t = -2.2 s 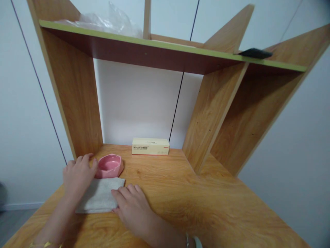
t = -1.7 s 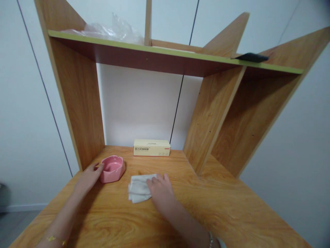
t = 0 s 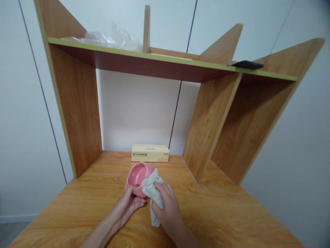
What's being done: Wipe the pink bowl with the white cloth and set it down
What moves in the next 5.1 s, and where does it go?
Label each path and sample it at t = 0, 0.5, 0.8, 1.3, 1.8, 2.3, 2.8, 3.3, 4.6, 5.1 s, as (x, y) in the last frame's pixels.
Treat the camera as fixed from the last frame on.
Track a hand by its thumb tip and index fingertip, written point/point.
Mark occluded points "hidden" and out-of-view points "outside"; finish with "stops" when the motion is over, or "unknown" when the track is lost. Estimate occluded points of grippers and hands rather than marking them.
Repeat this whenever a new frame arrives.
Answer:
pink faceted bowl: (139, 178) (139, 179) (139, 176) (141, 176) (144, 183) (141, 180) (139, 178) (145, 183) (150, 183) (149, 187)
white cloth: (154, 193) (155, 191) (149, 194) (146, 197) (149, 199) (152, 202) (169, 180) (155, 186) (159, 192) (166, 189)
left hand: (140, 185)/(142, 183) (137, 182)/(140, 184) (137, 182)/(140, 184) (137, 182)/(139, 183) (137, 183)/(141, 188) (134, 180)/(138, 189) (134, 182)/(130, 168) (144, 191)/(142, 171) (152, 202)/(145, 184) (148, 198)/(143, 183)
right hand: (157, 203)/(151, 189) (159, 200)/(153, 186) (156, 206)/(149, 193) (153, 210)/(145, 197) unknown

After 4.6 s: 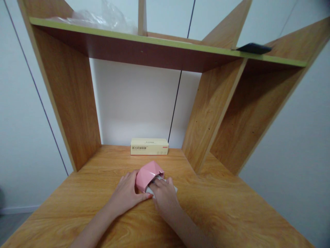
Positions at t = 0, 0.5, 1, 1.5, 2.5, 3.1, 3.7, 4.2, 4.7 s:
white cloth: (157, 183) (164, 181) (160, 183) (155, 196) (161, 182) (161, 180) (154, 187) (169, 189) (167, 177)
left hand: (150, 193)/(144, 176) (147, 189)/(142, 175) (147, 190)/(142, 177) (148, 194)/(143, 177) (144, 189)/(141, 175) (146, 186)/(141, 176) (147, 188)/(141, 174) (151, 191)/(145, 165) (144, 185)/(141, 168)
right hand: (151, 192)/(148, 191) (155, 185)/(154, 188) (154, 191)/(150, 186) (152, 195)/(147, 193) (151, 189)/(150, 192) (154, 186)/(152, 188) (149, 194)/(145, 193) (145, 195)/(145, 197) (155, 183)/(153, 185)

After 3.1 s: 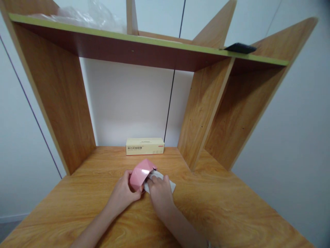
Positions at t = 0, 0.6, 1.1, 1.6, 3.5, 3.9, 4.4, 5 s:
pink faceted bowl: (142, 174) (142, 174) (142, 179) (142, 173) (143, 181) (144, 174) (144, 174) (147, 177)
white cloth: (157, 179) (150, 186) (165, 187) (163, 176) (166, 186) (166, 176) (157, 180) (152, 195)
left hand: (142, 186)/(137, 176) (142, 187)/(137, 174) (147, 190)/(140, 165) (140, 184)/(137, 168) (146, 189)/(141, 168) (142, 187)/(137, 172) (142, 188)/(139, 174) (145, 197)/(140, 182)
right hand: (150, 185)/(148, 187) (145, 193)/(141, 192) (141, 194)/(141, 196) (151, 182)/(149, 185) (143, 190)/(142, 194) (152, 182)/(150, 184) (148, 190)/(145, 190) (148, 192)/(143, 191)

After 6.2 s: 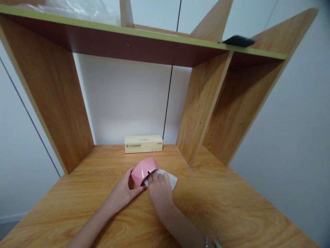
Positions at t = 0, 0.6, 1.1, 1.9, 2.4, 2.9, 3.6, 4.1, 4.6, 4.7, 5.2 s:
pink faceted bowl: (143, 171) (142, 172) (140, 177) (144, 170) (144, 172) (144, 172) (142, 170) (142, 171) (142, 177) (143, 177) (143, 171)
white cloth: (166, 176) (146, 187) (163, 182) (156, 177) (147, 188) (163, 180) (164, 176) (146, 186) (165, 183) (165, 182) (164, 173)
left hand: (145, 185)/(140, 168) (143, 193)/(136, 176) (145, 188)/(139, 164) (143, 184)/(138, 167) (143, 190)/(137, 172) (143, 182)/(139, 163) (143, 186)/(138, 172) (143, 189)/(137, 177) (147, 188)/(139, 163) (146, 186)/(140, 165) (141, 183)/(138, 166)
right hand: (152, 180)/(150, 179) (143, 188)/(139, 189) (142, 188)/(141, 192) (147, 186)/(143, 184) (145, 188)/(140, 187) (144, 188)/(143, 191) (149, 182)/(148, 183) (144, 190)/(140, 189) (141, 185)/(139, 189) (141, 185)/(138, 189) (152, 179)/(150, 180)

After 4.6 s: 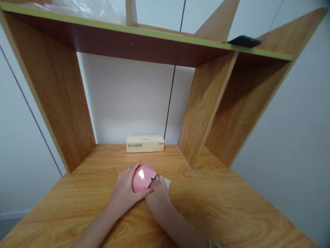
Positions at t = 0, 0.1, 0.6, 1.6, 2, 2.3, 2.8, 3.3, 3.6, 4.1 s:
pink faceted bowl: (144, 177) (144, 177) (144, 171) (144, 174) (141, 176) (144, 170) (145, 170) (145, 173) stops
white cloth: (167, 183) (166, 183) (166, 173) (157, 178) (165, 182) (167, 175) (158, 179) (157, 178) (166, 181) (167, 182)
left hand: (148, 188)/(141, 163) (148, 186)/(142, 165) (143, 183)/(139, 166) (145, 193)/(140, 163) (146, 187)/(140, 162) (143, 182)/(139, 164) (144, 187)/(140, 170) (146, 191)/(134, 161) (147, 185)/(135, 159) (142, 184)/(139, 162)
right hand: (143, 185)/(140, 188) (143, 185)/(140, 188) (153, 179)/(151, 180) (145, 191)/(144, 190) (143, 190)/(142, 193) (152, 180)/(150, 181) (149, 186)/(145, 184) (149, 190)/(144, 188) (145, 186)/(142, 187) (147, 185)/(147, 188)

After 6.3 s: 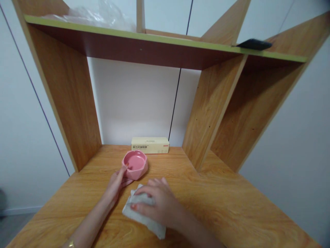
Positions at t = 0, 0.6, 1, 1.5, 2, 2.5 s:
pink faceted bowl: (135, 165) (152, 163) (178, 168) stops
white cloth: (143, 210) (148, 208) (148, 208) (149, 207) (149, 206) (192, 197)
left hand: (128, 166)/(132, 170) (133, 168)/(135, 169) (140, 180)/(140, 181) (141, 186)/(139, 186) (141, 219)/(146, 200) (149, 198)/(149, 193)
right hand: (135, 205)/(137, 194) (164, 162)/(161, 167) (186, 167)/(185, 175) (184, 168)/(187, 172) (163, 199)/(169, 203) (199, 188)/(205, 188)

